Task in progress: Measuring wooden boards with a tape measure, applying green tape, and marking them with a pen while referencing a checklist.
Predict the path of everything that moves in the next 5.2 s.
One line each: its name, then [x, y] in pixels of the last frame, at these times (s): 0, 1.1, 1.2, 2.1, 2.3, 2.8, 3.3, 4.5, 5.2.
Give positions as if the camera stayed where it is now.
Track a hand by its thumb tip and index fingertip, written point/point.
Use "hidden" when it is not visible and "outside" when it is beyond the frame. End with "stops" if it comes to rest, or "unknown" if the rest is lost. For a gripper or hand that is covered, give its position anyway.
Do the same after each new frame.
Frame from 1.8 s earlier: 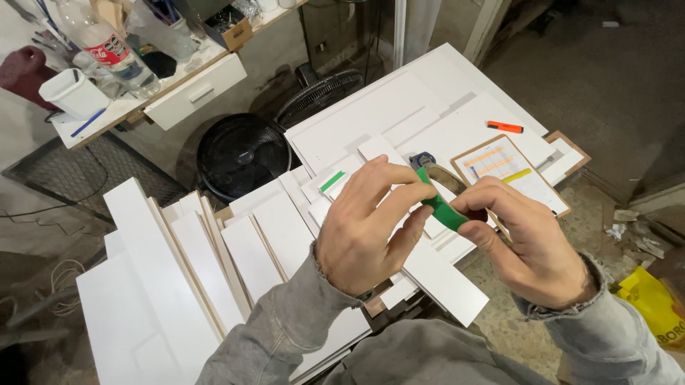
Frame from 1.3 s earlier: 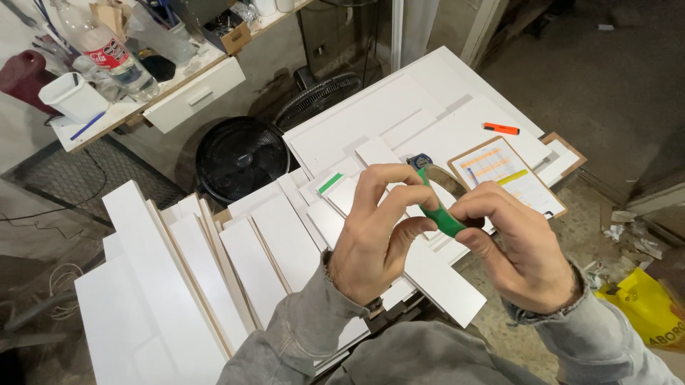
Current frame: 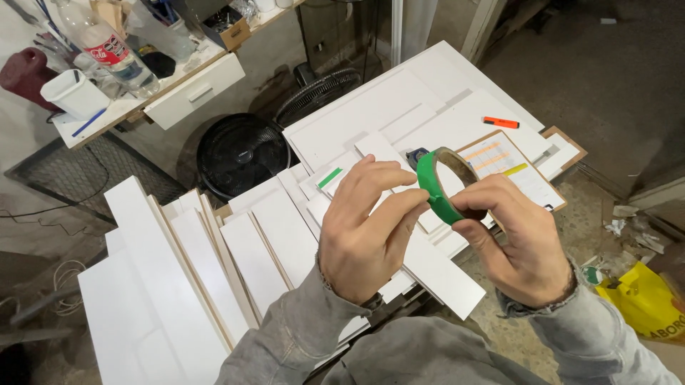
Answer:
green tape roll: [449, 186] [432, 187] [431, 186] [437, 191] [435, 191] [436, 189] [432, 186] [435, 182] [425, 182]
left hand: [428, 208]/[421, 191] [401, 209]/[393, 192] [408, 211]/[400, 185] [418, 198]/[415, 193] [413, 191]/[412, 187] [427, 206]/[415, 179] [409, 194]/[404, 185] [420, 189]/[405, 157] [403, 183]/[380, 146]
right hand: [454, 225]/[457, 203] [433, 226]/[434, 205] [433, 224]/[434, 204] [443, 222]/[444, 203] [442, 225]/[445, 211] [447, 212]/[448, 213] [441, 211]/[445, 210] [442, 206]/[443, 205] [427, 212]/[435, 199]

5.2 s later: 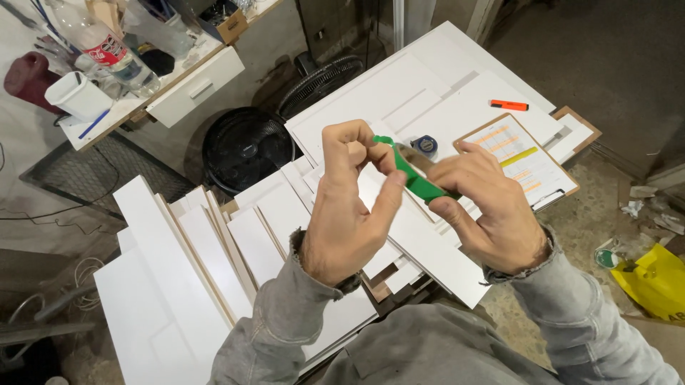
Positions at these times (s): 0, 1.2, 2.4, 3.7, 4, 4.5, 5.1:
green tape roll: [425, 174] [432, 192] [457, 209] [484, 160] stops
green tape strip: hidden [401, 176] [381, 123] [345, 181] stops
small green tape scrap: [382, 140] [369, 82] [330, 75] [320, 190] [320, 191] [320, 189] [312, 186]
left hand: [397, 179]/[372, 142] [376, 153]/[358, 93] [359, 131]/[348, 92] [336, 189]/[321, 193] [335, 189]/[322, 194] [336, 189]/[321, 192] [339, 184]/[313, 189]
right hand: [425, 207]/[433, 193] [423, 199]/[419, 167] [462, 183]/[456, 197] [353, 170]/[360, 171] [352, 171]/[360, 171] [354, 172]/[361, 172] [350, 176]/[363, 175]

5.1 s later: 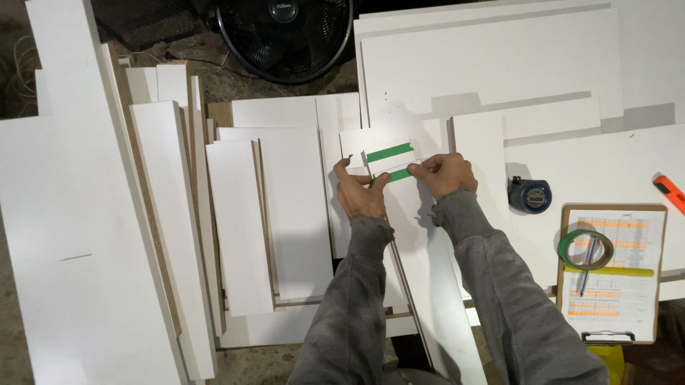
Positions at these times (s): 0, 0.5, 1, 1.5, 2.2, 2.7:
small green tape scrap: [350, 157] [377, 197] [438, 279] hidden hidden hidden
left hand: [388, 178]/[349, 161] [377, 212]/[374, 203] [424, 278]/[430, 278] [429, 323]/[436, 323] outside outside
right hand: [408, 170]/[425, 174] [423, 215]/[426, 193] [440, 288]/[444, 274] [443, 336]/[447, 331] outside outside

